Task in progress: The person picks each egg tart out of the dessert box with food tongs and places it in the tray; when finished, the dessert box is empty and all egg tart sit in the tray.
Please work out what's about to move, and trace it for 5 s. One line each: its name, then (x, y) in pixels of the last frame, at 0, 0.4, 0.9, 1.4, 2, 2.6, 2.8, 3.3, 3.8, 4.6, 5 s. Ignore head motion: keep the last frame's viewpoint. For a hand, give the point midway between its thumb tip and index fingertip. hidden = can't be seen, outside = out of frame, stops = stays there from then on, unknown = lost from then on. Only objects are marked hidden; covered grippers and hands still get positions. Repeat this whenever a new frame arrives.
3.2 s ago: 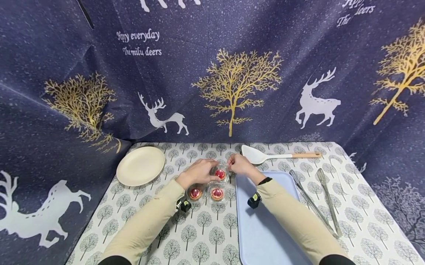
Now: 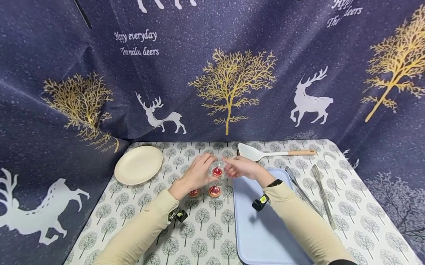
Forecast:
clear plastic dessert box lid: (218, 170) (217, 171) (216, 173) (216, 175) (218, 180) (218, 186) (218, 188) (218, 194) (219, 201) (219, 209) (218, 212)
left hand: (217, 171) (217, 172) (215, 174) (215, 175) (216, 181) (215, 186) (214, 189) (215, 194) (215, 201) (215, 208) (214, 211)
right hand: (222, 166) (221, 171) (222, 173) (221, 175) (221, 180) (221, 187) (221, 189) (221, 195) (222, 201) (222, 209) (221, 213)

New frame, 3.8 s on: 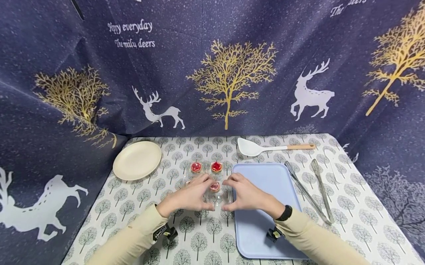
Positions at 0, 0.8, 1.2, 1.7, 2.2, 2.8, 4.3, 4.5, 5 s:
clear plastic dessert box lid: (218, 197) (218, 204) (218, 207) stops
left hand: (214, 197) (214, 204) (214, 206) (214, 209) (214, 210) (213, 210) (215, 184) stops
right hand: (222, 197) (221, 205) (221, 208) (221, 210) (221, 211) (221, 211) (222, 180) stops

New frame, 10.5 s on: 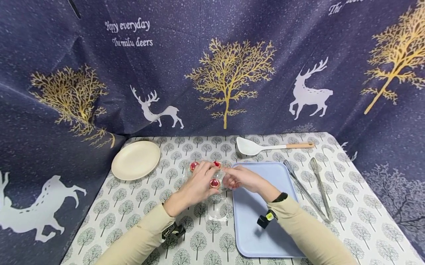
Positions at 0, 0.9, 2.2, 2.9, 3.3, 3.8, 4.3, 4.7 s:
clear plastic dessert box lid: (216, 181) (217, 184) (217, 190) (219, 202) (218, 208) (218, 216) (218, 224) (218, 228)
left hand: (218, 181) (221, 185) (215, 187) (214, 199) (215, 208) (215, 217) (215, 226) (215, 230)
right hand: (222, 177) (223, 181) (224, 190) (222, 202) (222, 210) (222, 219) (222, 227) (222, 230)

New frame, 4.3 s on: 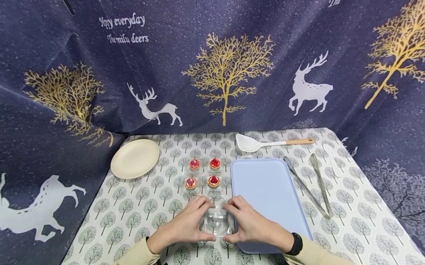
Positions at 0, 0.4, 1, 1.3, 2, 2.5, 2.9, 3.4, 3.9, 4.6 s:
clear plastic dessert box lid: (218, 222) (218, 226) (218, 229) stops
left hand: (215, 224) (215, 228) (215, 230) (215, 231) (215, 235) (215, 236) (212, 227) (203, 208) (196, 193) (191, 185)
right hand: (222, 225) (222, 228) (222, 231) (222, 233) (221, 235) (221, 236) (221, 226) (215, 206) (206, 192) (199, 181)

